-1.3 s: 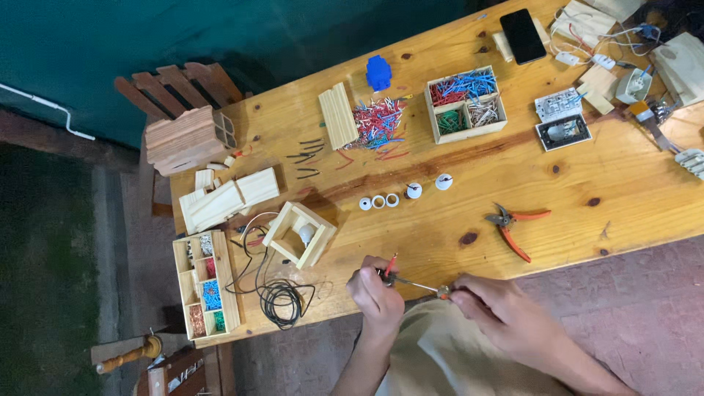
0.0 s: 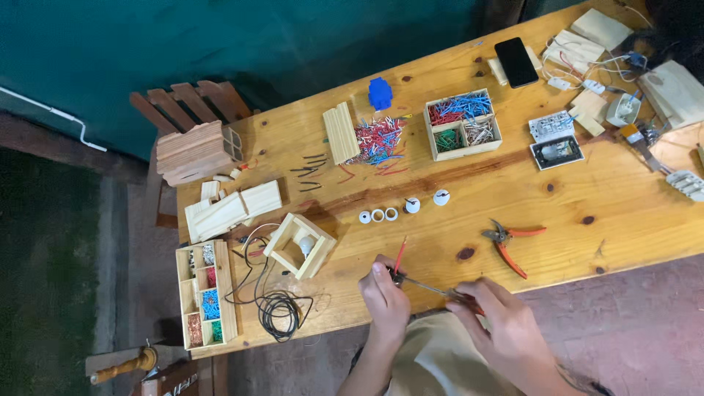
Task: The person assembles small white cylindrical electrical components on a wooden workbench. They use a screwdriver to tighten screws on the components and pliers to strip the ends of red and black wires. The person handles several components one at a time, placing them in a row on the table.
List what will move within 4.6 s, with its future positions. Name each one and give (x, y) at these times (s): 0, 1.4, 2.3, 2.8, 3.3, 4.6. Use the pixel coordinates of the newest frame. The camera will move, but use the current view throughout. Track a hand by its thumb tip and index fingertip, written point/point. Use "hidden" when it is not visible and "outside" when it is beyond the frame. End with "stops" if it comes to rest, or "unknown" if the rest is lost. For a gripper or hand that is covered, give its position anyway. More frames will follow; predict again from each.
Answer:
orange-handled screwdriver: (449, 295) (389, 206) (346, 182) (472, 272) (537, 259) (555, 227)
dark metal socket core: (395, 276) (371, 283) (355, 262) (367, 236) (370, 229) (366, 230)
short red wire: (400, 253) (374, 195) (338, 181) hidden hidden hidden
white socket ring: (412, 207) (412, 207) (412, 207) (412, 207) (412, 207) (458, 252)
white socket sleeve: (411, 207) (411, 207) (411, 207) (411, 207) (411, 207) (462, 251)
white socket cap: (412, 205) (412, 205) (412, 205) (412, 205) (412, 205) (445, 254)
left hand: (376, 264)/(403, 276) (373, 287)/(375, 271) (366, 269)/(360, 258) (374, 240)/(367, 228) (401, 236)/(384, 221) (468, 261)/(449, 240)
right hand: (454, 306)/(458, 295) (379, 208)/(379, 204) (348, 187)/(350, 188) (466, 277)/(467, 272) (532, 266)/(538, 265) (473, 240)/(461, 247)

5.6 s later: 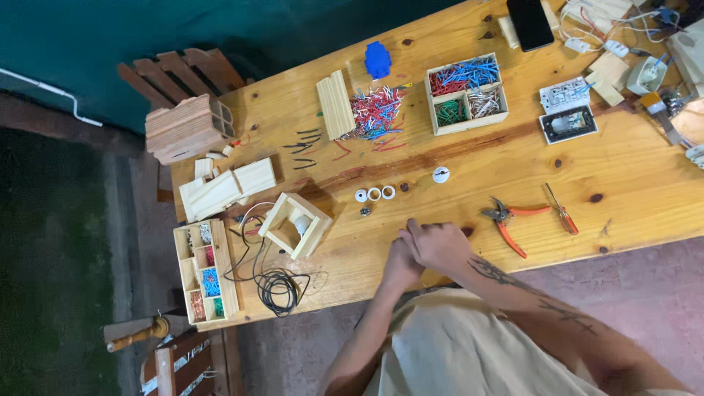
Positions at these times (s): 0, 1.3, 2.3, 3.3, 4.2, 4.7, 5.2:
white socket ring: hidden (403, 257) (502, 239) (421, 189) (421, 189) (431, 185) (447, 179)
white socket sleeve: hidden (407, 258) (478, 249) (415, 264) (440, 247) (430, 237) (462, 230)
white socket cap: hidden (400, 257) (477, 252) (412, 266) (437, 251) (430, 242) (456, 229)
left hand: (425, 250)/(421, 245) (413, 270)/(403, 263) (495, 262)/(481, 258) (431, 273)/(417, 274) (451, 261)/(438, 254) (443, 250)/(434, 230) (467, 245)/(454, 214)
right hand: (406, 233)/(415, 233) (407, 266)/(405, 249) (500, 244)/(492, 239) (428, 210)/(438, 195) (503, 183)/(523, 170) (432, 194)/(428, 182) (462, 242)/(463, 215)

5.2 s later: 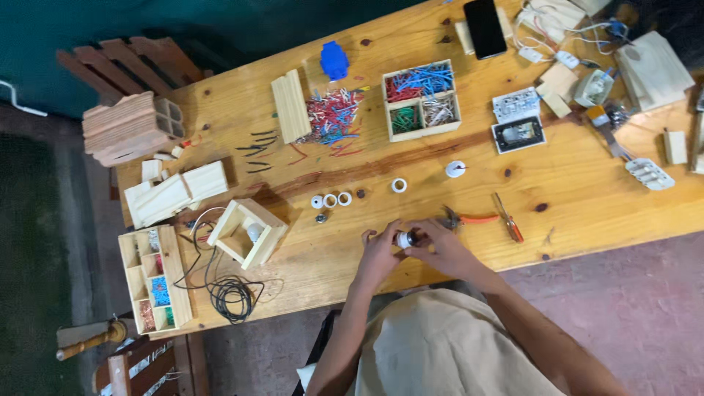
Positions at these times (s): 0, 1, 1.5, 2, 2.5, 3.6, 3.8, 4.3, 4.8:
white socket sleeve: (407, 239) (411, 251) (404, 252) (378, 253) stops
white socket cap: (400, 239) hidden hidden (373, 252) (375, 250) (378, 256) (376, 249) stops
left hand: (412, 253)/(401, 222) (416, 248)/(407, 248) (414, 266)/(406, 263) (386, 273)/(379, 257) (385, 262)/(379, 257) (376, 252)/(373, 254) (377, 252)/(371, 249) (381, 257)/(374, 249) (380, 260)/(371, 254)
right hand: (405, 252)/(407, 224) (400, 235)/(428, 248) (391, 249)/(414, 253) (380, 264)/(380, 251) (381, 260)/(376, 244) (377, 252)/(388, 246) (373, 264)/(370, 239) (382, 253)/(375, 244) (379, 257)/(378, 242)

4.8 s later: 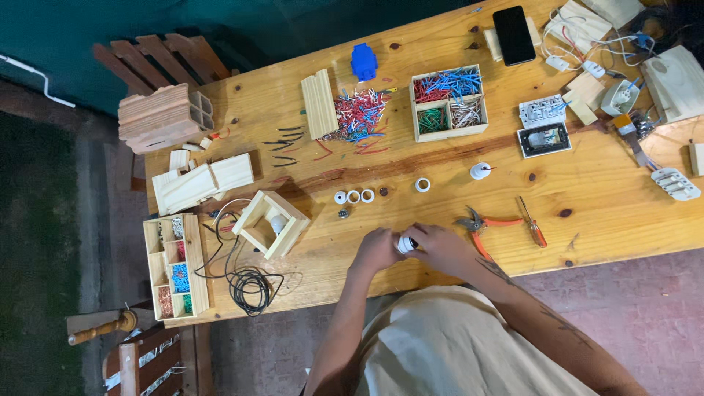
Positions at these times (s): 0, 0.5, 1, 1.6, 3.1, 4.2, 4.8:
white socket ring: (422, 185) (422, 185) (430, 184) (438, 183) stops
white socket sleeve: (408, 242) (437, 209) (409, 187) (423, 186) stops
white socket cap: (403, 245) (386, 242) (388, 249) (396, 239) (399, 210) (408, 187) (412, 189)
dark metal socket core with black wire: hidden (393, 237) (394, 244) (402, 234) (487, 209) (511, 220) (478, 224)
short red wire: hidden hidden hidden hidden (466, 211) (492, 216) (471, 210)
left hand: (408, 255)/(397, 249) (401, 252)/(398, 241) (405, 256)/(397, 250) (414, 245)/(404, 240) (411, 213)/(397, 207) (441, 191)/(445, 181) (488, 238)/(485, 221)
right hand: (407, 253)/(407, 237) (434, 219)/(433, 202) (410, 195)/(412, 186) (439, 192)/(439, 177) (492, 214)/(489, 201) (524, 221)/(511, 212) (488, 220)/(482, 219)

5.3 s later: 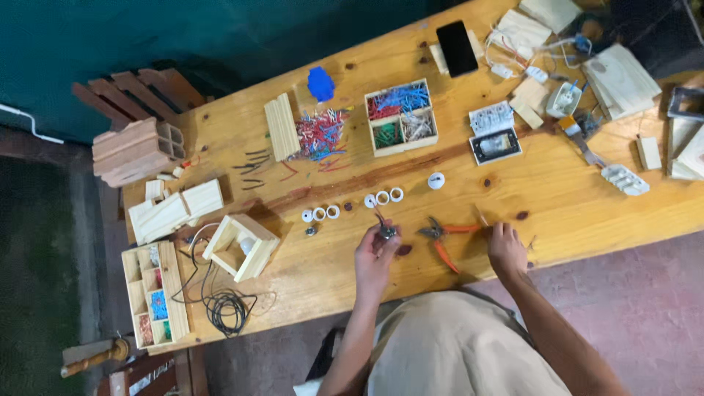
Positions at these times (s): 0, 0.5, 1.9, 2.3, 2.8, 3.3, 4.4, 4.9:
orange-handled screwdriver: (484, 221) (408, 247) (392, 250) (396, 248) (400, 249) (388, 247) (445, 234) (469, 202)
dark metal socket core with black wire: (386, 233) (361, 227) (347, 231) (349, 233) (354, 235) (348, 238) (386, 242) (401, 256)
short red wire: (381, 220) (353, 214) (345, 218) (345, 219) (345, 220) (345, 221) (387, 220) (428, 204)
left hand: (400, 238)/(392, 225) (374, 233)/(365, 219) (357, 236)/(348, 220) (363, 238)/(348, 219) (366, 239)/(357, 226) (360, 242)/(349, 227) (404, 249)/(391, 229) (414, 260)/(404, 250)
right hand: (488, 233)/(498, 230) (411, 253)/(416, 252) (409, 255)/(409, 254) (409, 253)/(412, 254) (409, 255)/(407, 255) (392, 259)/(407, 250) (416, 246)/(411, 236) (429, 209)/(425, 201)

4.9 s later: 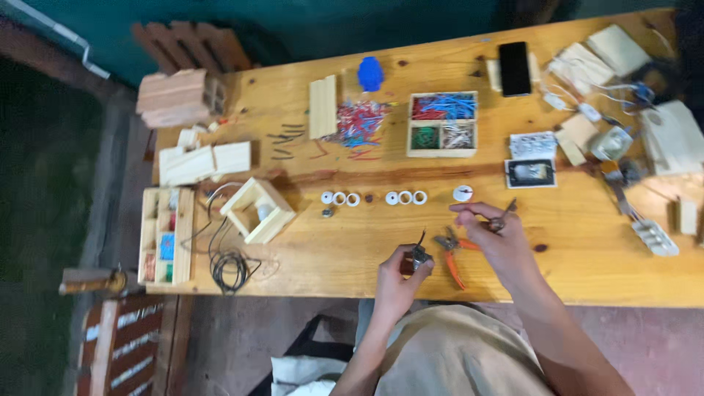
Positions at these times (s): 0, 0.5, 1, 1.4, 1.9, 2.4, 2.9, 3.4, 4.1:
orange-handled screwdriver: (502, 218) (362, 194) (345, 210) (328, 225) (367, 260) (408, 269) (411, 267) (379, 260) (368, 259)
dark metal socket core with black wire: (418, 256) (319, 256) (267, 234) (291, 227) (336, 237) (371, 238) (366, 234) (338, 227) (334, 228)
short red wire: (459, 211) (351, 190) (328, 162) hidden hidden hidden hidden hidden hidden
left hand: (430, 263)/(422, 251) (327, 255)/(328, 249) (276, 238)/(266, 224) (297, 228)/(292, 214) (353, 234)/(347, 233) (381, 239)/(378, 233) (380, 235)/(369, 233) (351, 228)/(343, 227) (347, 230)/(336, 225)
right hand: (459, 216)/(457, 208) (351, 195)/(360, 198) (334, 163)/(339, 166) (329, 250)/(328, 225) (371, 269)/(367, 255) (412, 279)/(406, 261) (410, 273)/(409, 260) (376, 266)/(376, 253) (365, 268)/(367, 253)

